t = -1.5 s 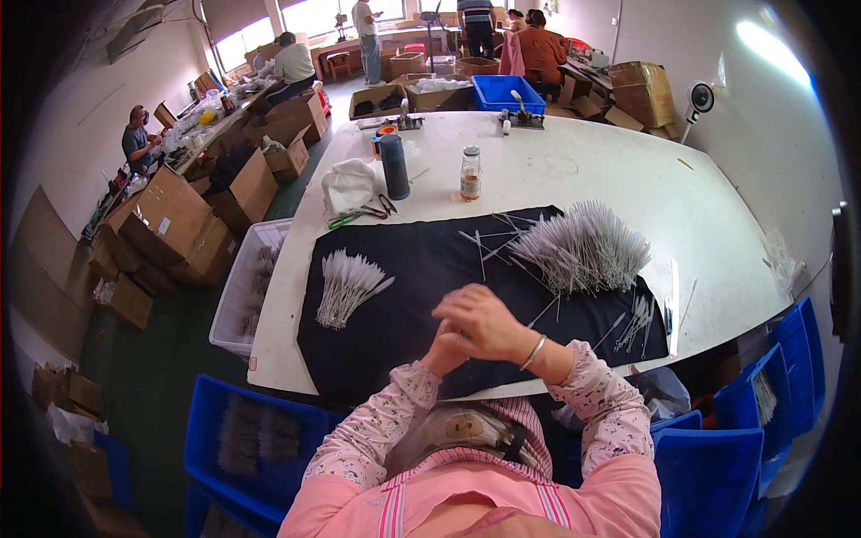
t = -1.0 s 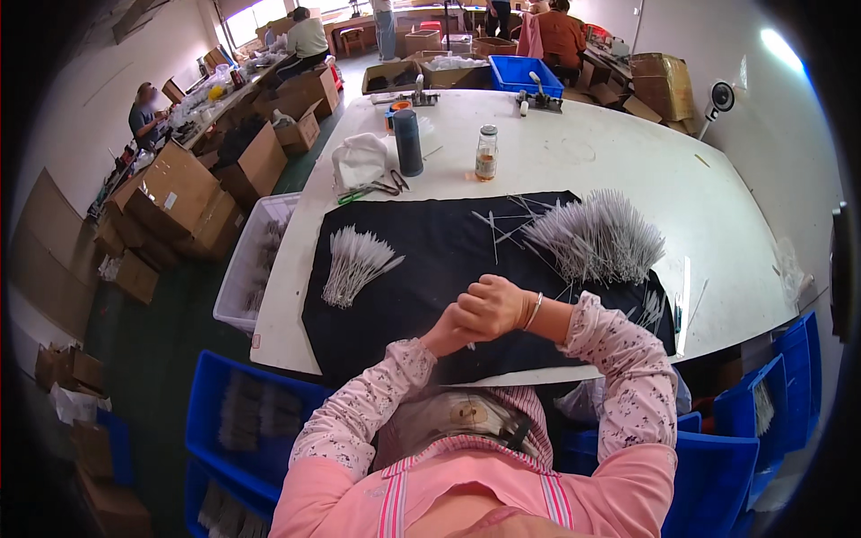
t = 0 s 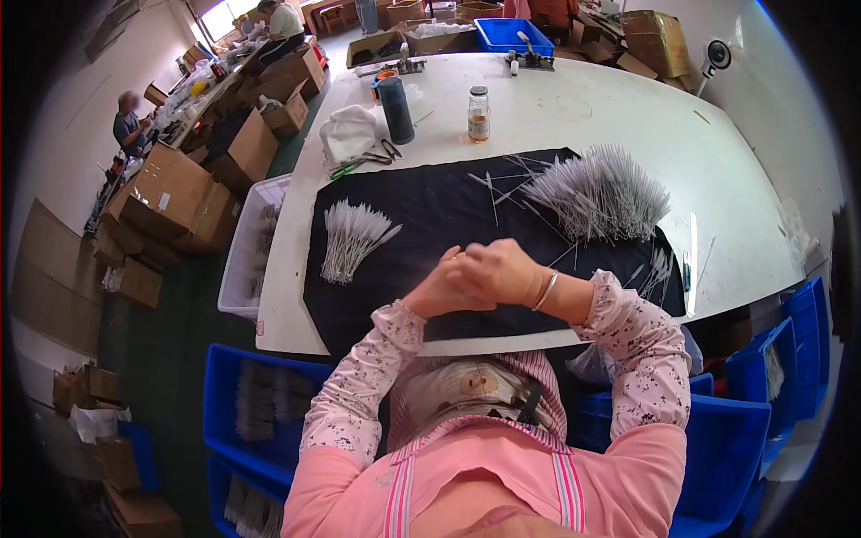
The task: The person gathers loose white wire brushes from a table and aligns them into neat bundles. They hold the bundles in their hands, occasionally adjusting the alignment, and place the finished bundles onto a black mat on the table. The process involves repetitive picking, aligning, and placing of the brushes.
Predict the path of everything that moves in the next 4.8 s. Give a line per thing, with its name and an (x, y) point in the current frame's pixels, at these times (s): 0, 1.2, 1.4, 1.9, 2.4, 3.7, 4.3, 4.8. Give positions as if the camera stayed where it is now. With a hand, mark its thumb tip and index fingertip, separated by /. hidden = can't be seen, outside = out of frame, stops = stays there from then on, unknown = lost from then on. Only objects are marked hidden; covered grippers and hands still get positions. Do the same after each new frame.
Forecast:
bundle of white wire brushes: hidden (475, 256) (457, 284) (434, 276) (448, 276) (441, 277) (445, 275) (448, 274)
left hand: (479, 296)/(483, 269) (505, 306)/(487, 281) (505, 308)/(490, 295) (467, 304)/(466, 290) (480, 318)/(477, 309) (475, 312)/(468, 306) (465, 305)/(456, 304) (448, 298)/(461, 304)
right hand: (460, 280)/(470, 273) (509, 251)/(504, 262) (495, 289)/(479, 290) (487, 295)/(484, 297) (476, 280)/(474, 279) (471, 282)/(465, 274) (472, 281)/(466, 285) (476, 283)/(461, 276)

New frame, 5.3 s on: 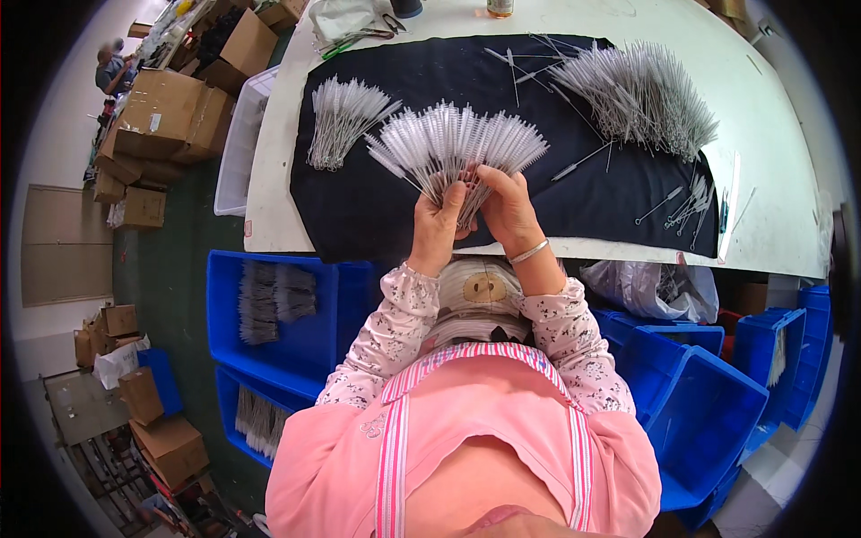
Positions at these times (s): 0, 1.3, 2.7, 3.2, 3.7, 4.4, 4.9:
bundle of white wire brushes: (455, 155) (445, 158) (437, 157) (442, 154) (435, 153) (449, 152) (449, 154)
left hand: (460, 182)/(467, 188) (483, 208)/(480, 191) (475, 190)/(465, 185) (471, 188)/(465, 182) (478, 190)/(462, 183) (444, 173)/(467, 182) (453, 174)/(470, 175)
right hand: (481, 172)/(470, 165) (463, 163)/(458, 165) (478, 155)/(477, 154) (465, 158)/(463, 159) (476, 152)/(465, 153) (464, 159)/(461, 156) (470, 156)/(467, 146)

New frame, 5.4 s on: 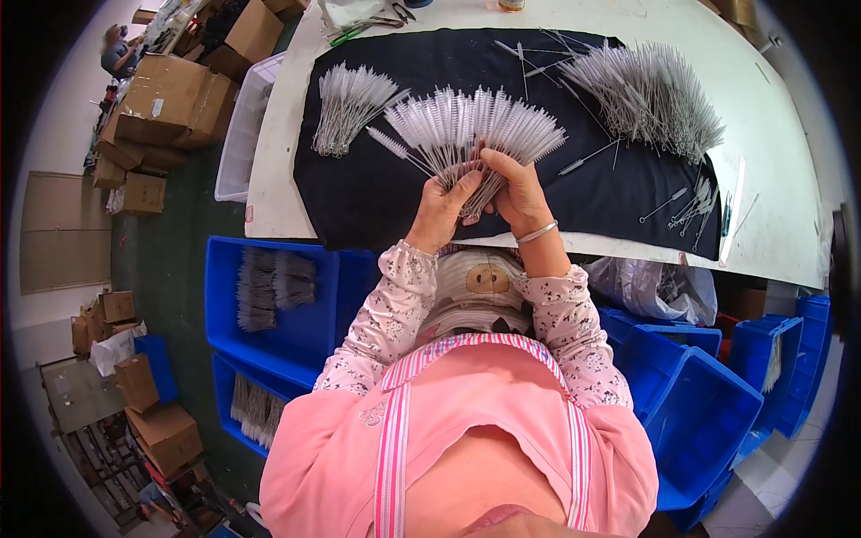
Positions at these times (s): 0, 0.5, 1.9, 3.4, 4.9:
bundle of white wire brushes: (471, 141) (480, 142) (507, 146) (445, 121) (464, 145)
left hand: (475, 173)/(485, 171) (491, 176)/(499, 173) (509, 225)/(499, 221) (489, 147)/(492, 132) (500, 199)/(495, 176)
right hand: (488, 150)/(482, 144) (504, 149)/(494, 148) (502, 184)/(480, 151) (584, 187)/(545, 138) (518, 153)/(517, 159)

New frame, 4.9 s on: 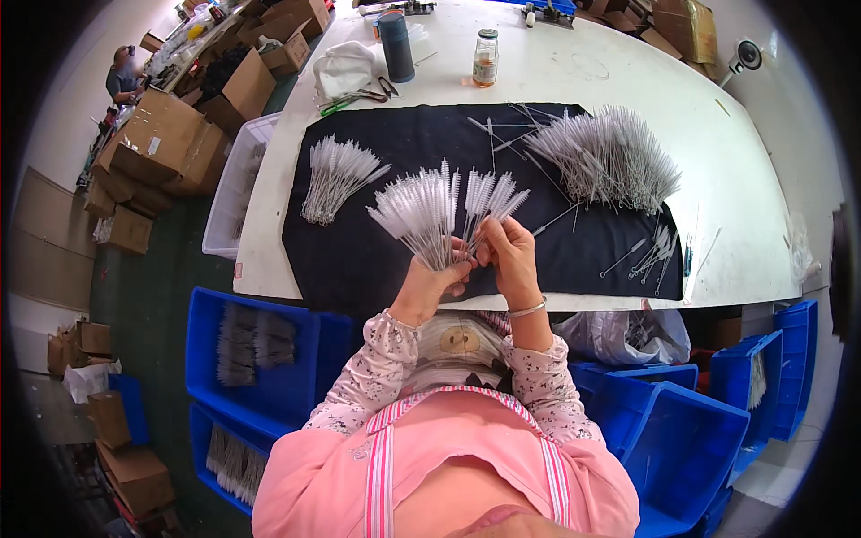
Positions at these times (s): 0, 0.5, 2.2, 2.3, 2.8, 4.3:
left hand: (469, 266)/(465, 245) (468, 264)/(464, 243) (464, 266)/(463, 243) (464, 264)/(463, 243) (458, 250)/(462, 243) (461, 247)/(451, 239)
right hand: (484, 224)/(484, 229) (480, 221)/(482, 226) (460, 226)/(453, 217) (460, 225)/(453, 218) (464, 223)/(457, 218) (458, 227)/(460, 221)

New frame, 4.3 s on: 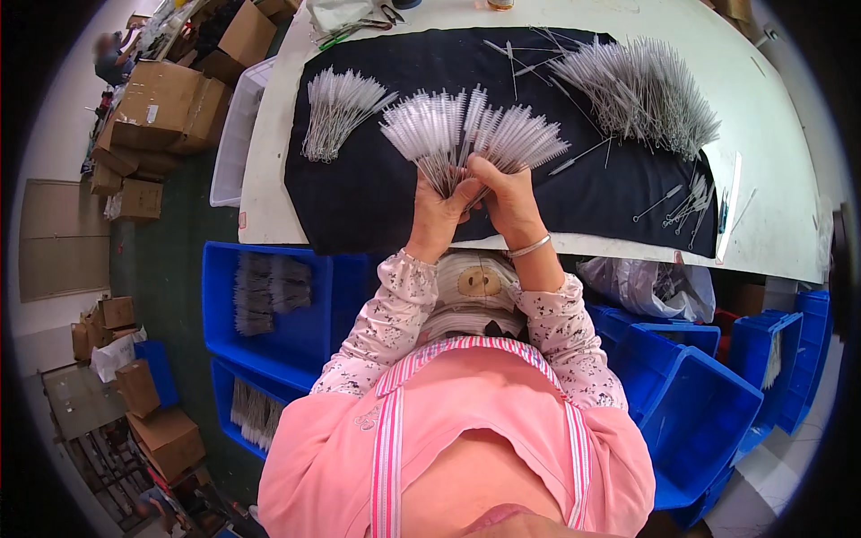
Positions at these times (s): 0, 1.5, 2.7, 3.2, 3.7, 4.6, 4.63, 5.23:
bundle of white wire brushes: (465, 145) (481, 151) (421, 58) (407, 48) stops
left hand: (478, 181)/(467, 171) (469, 189)/(493, 191) (444, 91)/(426, 104) (426, 65)/(377, 62) (568, 88)/(564, 95) (599, 85)/(606, 92) (599, 86)/(606, 93) (619, 89)/(622, 94)
right hand: (474, 158)/(477, 151) (487, 170)/(482, 159) (486, 175)/(475, 171) (593, 170)/(589, 166) (638, 91)/(669, 85) (623, 88)/(655, 73) (621, 87)/(653, 72) (630, 86)/(657, 73)

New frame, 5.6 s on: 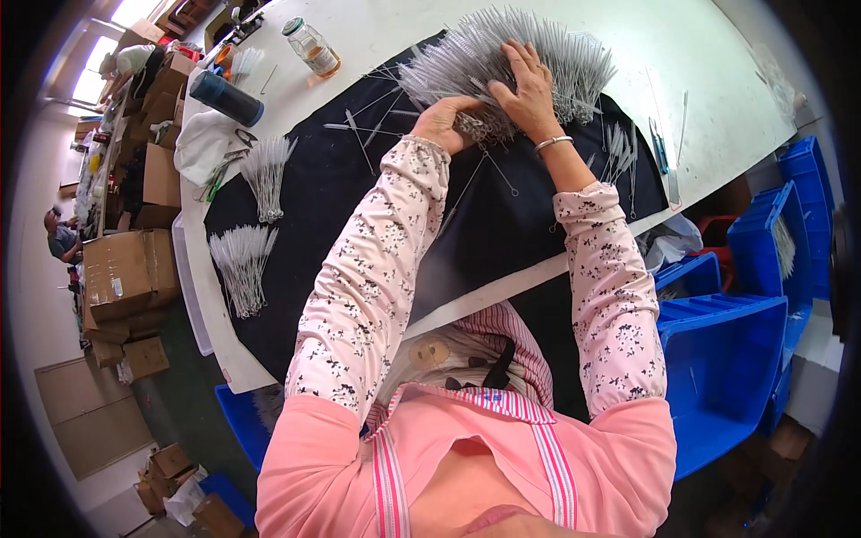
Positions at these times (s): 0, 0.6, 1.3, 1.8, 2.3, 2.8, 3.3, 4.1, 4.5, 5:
bundle of white wire brushes: (461, 100) (449, 94) (396, 120) (402, 133) (357, 162) (302, 235) (328, 246) (334, 250) (328, 259) (323, 285)
small bunch of white wire brushes: hidden hidden hidden hidden hidden hidden hidden hidden (374, 227) (393, 199)
left hand: (477, 97)/(483, 95) (462, 96)/(469, 94) (406, 125)/(406, 130) (419, 143)/(420, 140) (369, 175)/(383, 178) (313, 259)/(339, 245) (337, 256)/(344, 244) (334, 246)/(345, 238) (342, 249)/(350, 252) (335, 290)/(345, 293)
right hand: (492, 82)/(505, 44) (487, 103)/(497, 48) (467, 113)/(466, 64) (445, 123)/(441, 68) (455, 111)/(442, 77) (457, 129)/(440, 82) (340, 257)/(344, 260) (345, 268)/(346, 256) (366, 254)/(370, 249) (403, 221)/(421, 220)

